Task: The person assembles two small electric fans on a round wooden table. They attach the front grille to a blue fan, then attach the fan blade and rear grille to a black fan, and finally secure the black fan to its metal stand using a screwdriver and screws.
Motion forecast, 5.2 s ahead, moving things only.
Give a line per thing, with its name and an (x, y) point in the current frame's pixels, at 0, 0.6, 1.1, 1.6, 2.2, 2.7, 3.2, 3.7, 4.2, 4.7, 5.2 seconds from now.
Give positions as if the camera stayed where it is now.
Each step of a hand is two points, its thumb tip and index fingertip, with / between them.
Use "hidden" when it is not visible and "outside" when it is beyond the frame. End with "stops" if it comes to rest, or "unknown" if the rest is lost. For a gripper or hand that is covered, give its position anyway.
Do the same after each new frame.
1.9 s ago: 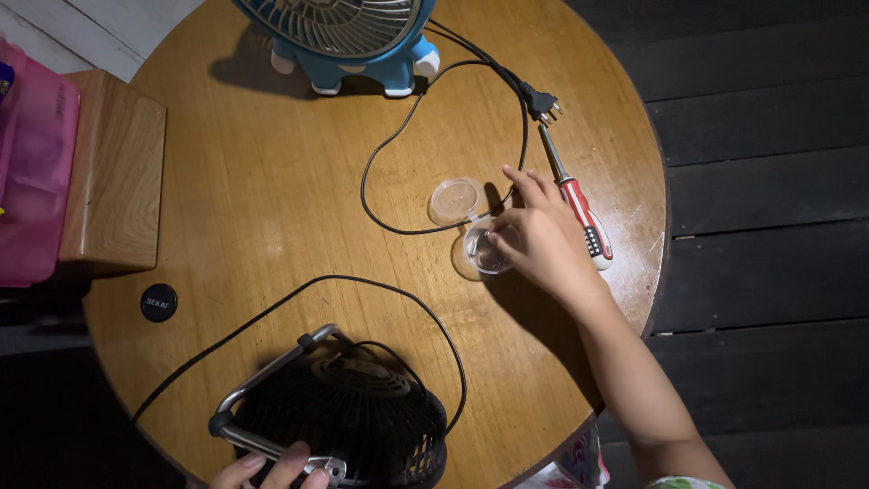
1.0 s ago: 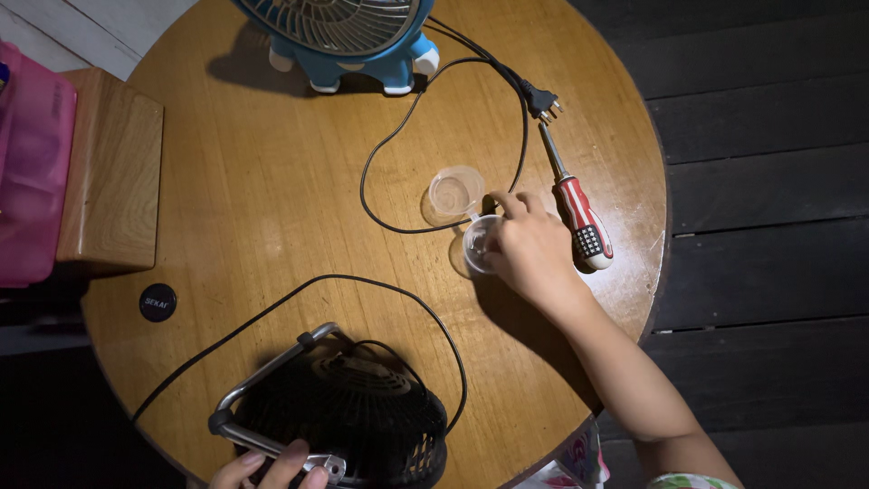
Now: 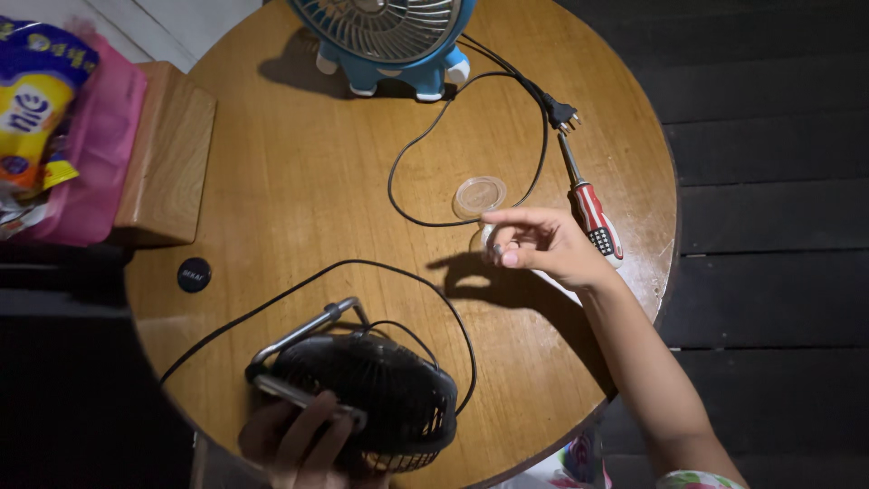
black fan with metal stand: (360, 391) (358, 420) (345, 439) (346, 439) (350, 427) (353, 416) (366, 413) (364, 410) (358, 410) (360, 426) (363, 426)
small metal screw: (497, 253) (440, 312) (368, 394) (396, 419) hidden hidden (438, 362) (364, 412) (360, 401) (376, 401) (374, 390)
left hand: (383, 460)/(355, 432) (396, 456)/(333, 408) (399, 467)/(334, 426) (411, 484)/(348, 446) (410, 462)/(356, 408) (408, 471)/(369, 405) (414, 471)/(380, 409) (410, 467)/(375, 403) (407, 463)/(367, 393) (405, 465)/(365, 400) (409, 451)/(357, 394)
right hand: (508, 263)/(493, 234) (449, 319)/(439, 297) (389, 400)/(374, 394) (411, 423)/(408, 420) (405, 413)/(413, 417) (416, 406)/(418, 407) (444, 358)/(443, 350) (389, 416)/(376, 404) (392, 417)/(376, 403) (394, 406)/(393, 391) (400, 391)/(386, 383)

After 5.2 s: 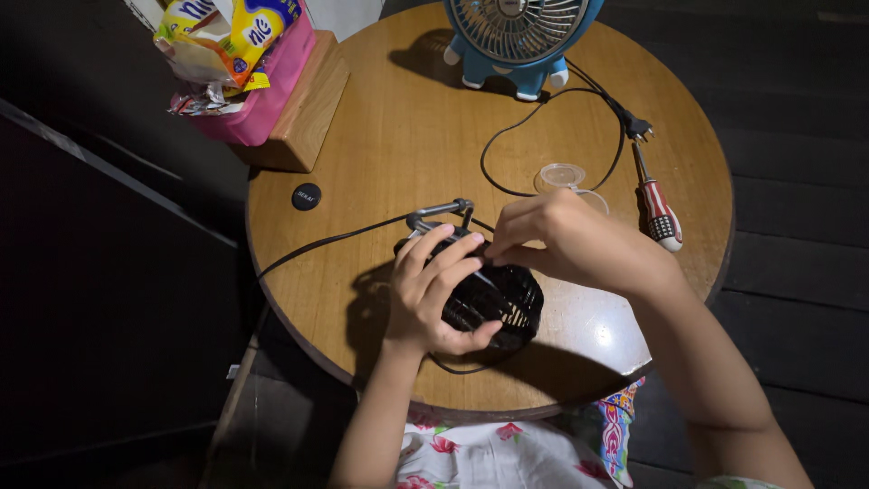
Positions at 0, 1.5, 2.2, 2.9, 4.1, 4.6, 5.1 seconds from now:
black fan with metal stand: (471, 288) (473, 288) (473, 285) (474, 293) (484, 291) stops
small metal screw: (486, 261) (490, 251) (494, 249) (498, 254) (550, 261) stops
screwdriver with American flag handle: hidden (766, 174) (612, 146) (555, 157) (691, 192) (681, 179) (683, 179)
left hand: (503, 316)/(474, 260) (501, 307)/(475, 253) (503, 307)/(477, 250) (503, 307)/(482, 250) (533, 312)/(536, 259) (535, 314)/(536, 261) (534, 315)/(527, 261)
right hand: (507, 264)/(498, 256) (822, 172)/outside (681, 75)/(696, 16) (576, 124)/(576, 29) (741, 157)/(759, 125) (725, 129)/(734, 91) (746, 118)/(742, 57)

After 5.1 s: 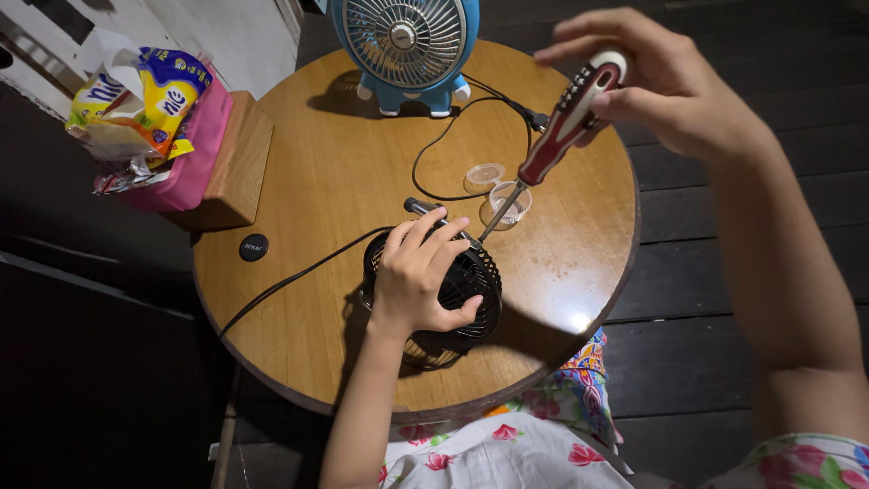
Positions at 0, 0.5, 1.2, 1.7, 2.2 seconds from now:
screwdriver with American flag handle: (553, 144) (565, 155) (569, 159) stops
right hand: (579, 86)/(564, 42) (596, 100)/(583, 71) (596, 111)/(587, 68) (610, 102)/(593, 54) (606, 111)/(596, 67)

